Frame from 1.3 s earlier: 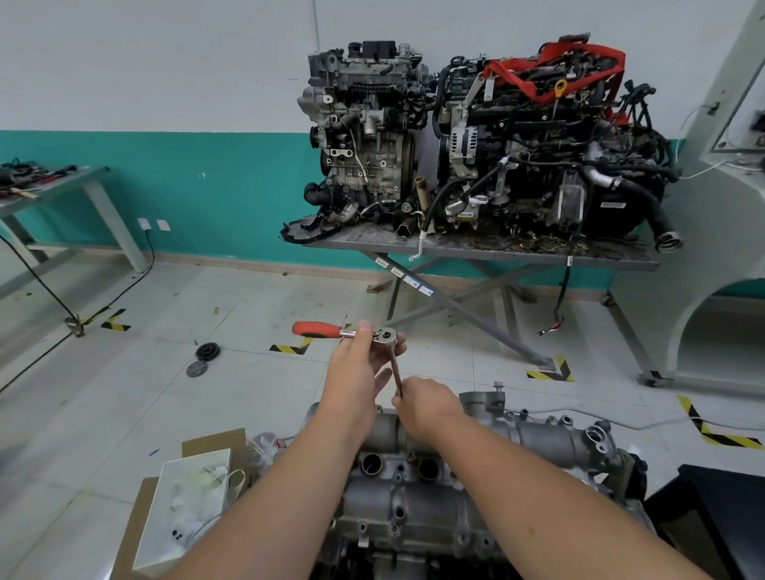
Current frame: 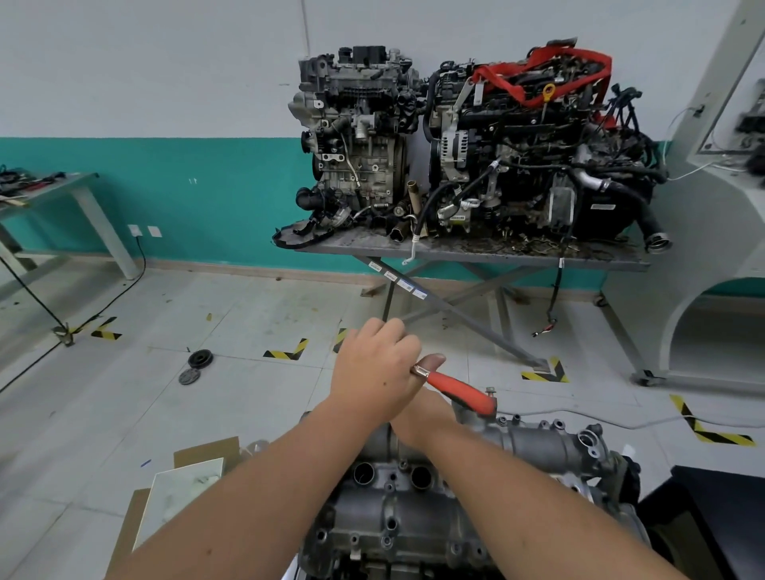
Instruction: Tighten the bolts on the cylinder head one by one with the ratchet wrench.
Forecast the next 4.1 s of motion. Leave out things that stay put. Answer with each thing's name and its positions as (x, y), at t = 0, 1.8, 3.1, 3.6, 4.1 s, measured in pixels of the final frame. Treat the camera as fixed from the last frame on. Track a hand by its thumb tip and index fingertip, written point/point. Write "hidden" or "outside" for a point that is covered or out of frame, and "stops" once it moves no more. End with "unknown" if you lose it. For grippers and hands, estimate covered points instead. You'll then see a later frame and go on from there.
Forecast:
red-handled ratchet wrench with extension bar: (423, 373) (385, 382) hidden (334, 351) (357, 320)
left hand: (439, 352)/(397, 364) (412, 350)/(413, 328) unknown

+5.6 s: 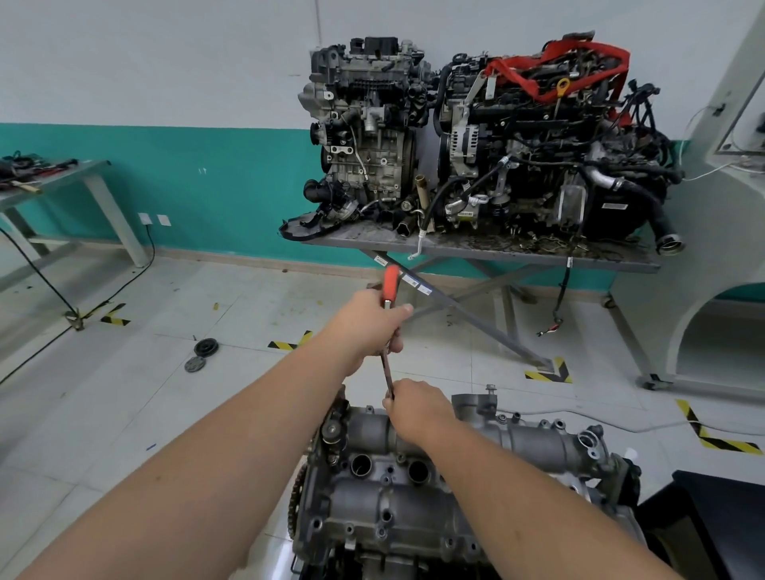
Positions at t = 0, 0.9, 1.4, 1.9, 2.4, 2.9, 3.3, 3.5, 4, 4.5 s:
red-handled ratchet wrench with extension bar: (387, 305) (346, 356) (347, 328) (363, 306) (430, 355) (343, 358) (348, 326) (351, 317) (427, 351) (344, 347)
left hand: (405, 304)/(399, 312) (362, 322)/(394, 321) (369, 329)/(383, 324) (381, 301)/(387, 323) (433, 348)/(406, 350) (363, 325)/(405, 330) (371, 327)/(389, 334) (374, 324)/(375, 323) (431, 340)/(402, 351) (365, 317)/(404, 323)

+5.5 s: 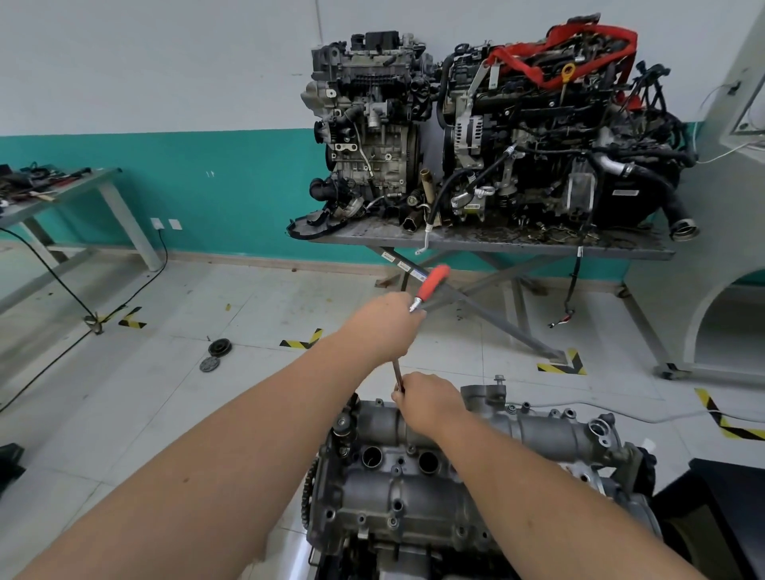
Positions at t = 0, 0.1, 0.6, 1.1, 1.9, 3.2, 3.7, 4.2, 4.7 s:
red-handled ratchet wrench with extension bar: (416, 304) (435, 326) (374, 353) (358, 317) (417, 371) (372, 306) (426, 312) (370, 359) (360, 316)
left hand: (420, 306)/(412, 319) (436, 323)/(417, 334) (386, 321)/(403, 304) (378, 316)/(399, 323) (440, 344)/(404, 353) (376, 313)/(390, 311) (423, 312)/(406, 329) (379, 324)/(393, 310) (380, 314)/(398, 323)

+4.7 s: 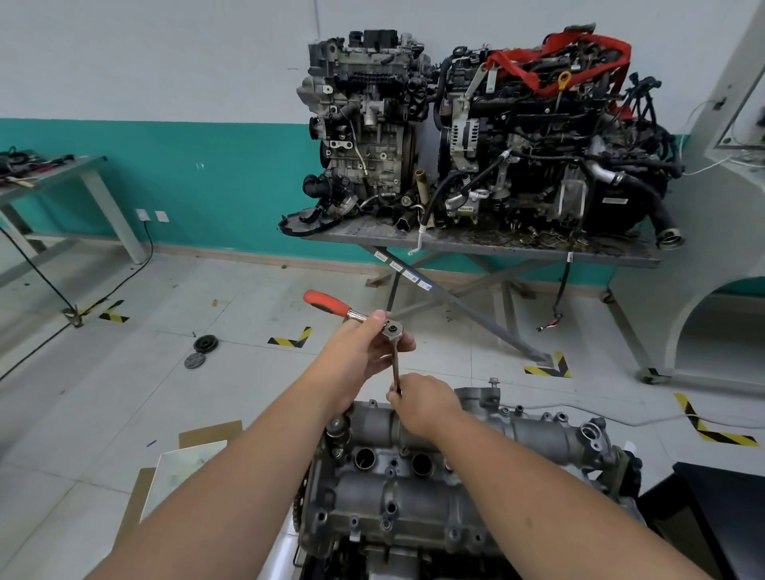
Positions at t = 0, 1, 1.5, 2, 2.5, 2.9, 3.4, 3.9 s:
red-handled ratchet wrench with extension bar: (356, 316) (399, 365) (354, 322) (393, 300) (424, 365) (362, 374) (342, 331) (378, 302)
left hand: (378, 314)/(396, 323) (423, 346)/(420, 321) (376, 307)/(412, 339) (392, 314)/(399, 325) (445, 343)/(402, 351) (376, 330)/(402, 320) (364, 318)/(386, 336) (387, 315)/(397, 326)

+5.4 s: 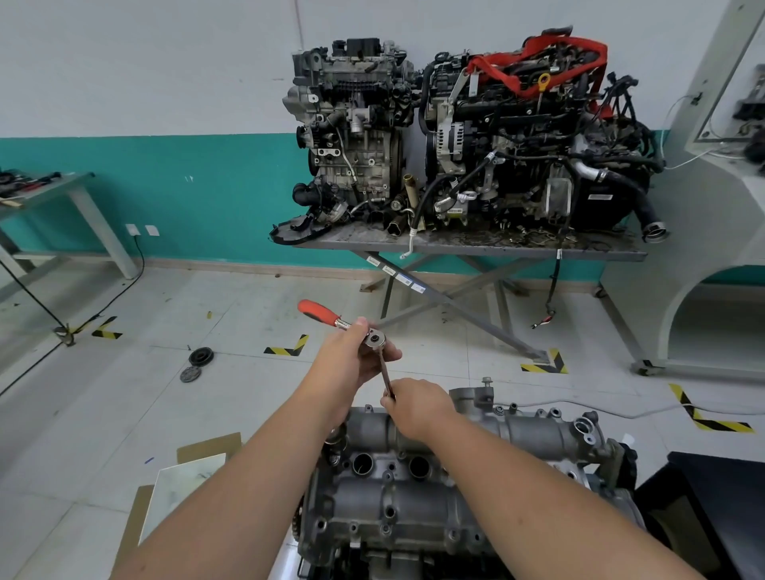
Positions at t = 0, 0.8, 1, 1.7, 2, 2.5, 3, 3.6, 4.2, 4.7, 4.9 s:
red-handled ratchet wrench with extension bar: (343, 324) (422, 351) (410, 366) (332, 340) (346, 320) (407, 309) (398, 376) (340, 333) (371, 306) (418, 359) (403, 368)
left hand: (361, 323)/(381, 332) (428, 336)/(393, 351) (426, 342)/(395, 351) (356, 318)/(383, 326) (366, 316)/(379, 326) (400, 311)/(393, 321) (428, 348)/(407, 342) (358, 324)/(384, 337) (376, 322)/(386, 326) (429, 346)/(392, 352) (430, 354)/(403, 349)

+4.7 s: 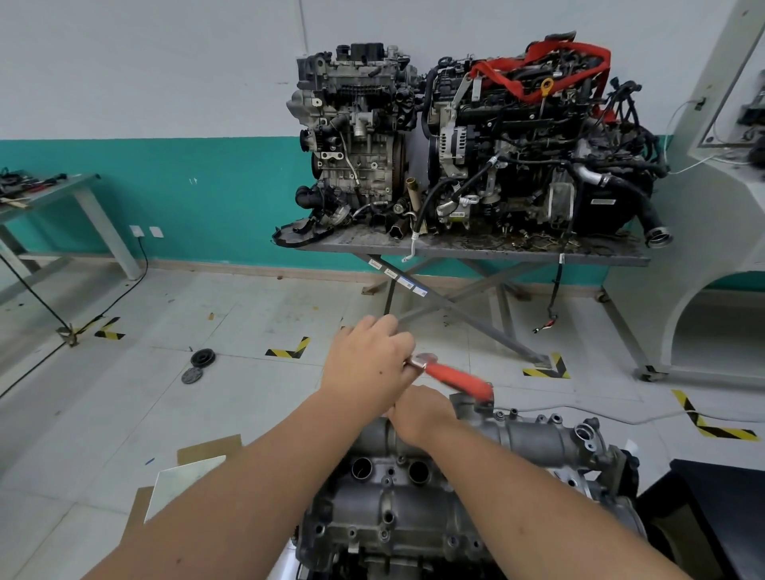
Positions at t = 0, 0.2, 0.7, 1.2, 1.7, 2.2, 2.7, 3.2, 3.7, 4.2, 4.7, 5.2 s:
red-handled ratchet wrench with extension bar: (418, 364) (403, 372) (334, 333) (374, 309) (415, 370) (333, 337) (348, 325) (385, 309) (403, 374) (331, 346) (342, 329) (353, 318)
left hand: (429, 351)/(392, 356) (430, 359)/(403, 353) (352, 318)/(379, 334) (379, 328)/(390, 341) (430, 352)/(393, 360) (348, 325)/(392, 340) (366, 328)/(382, 340) (385, 317)/(389, 334) (429, 357)/(395, 361) (348, 323)/(382, 338) (365, 323)/(384, 339) (370, 331)/(381, 343)

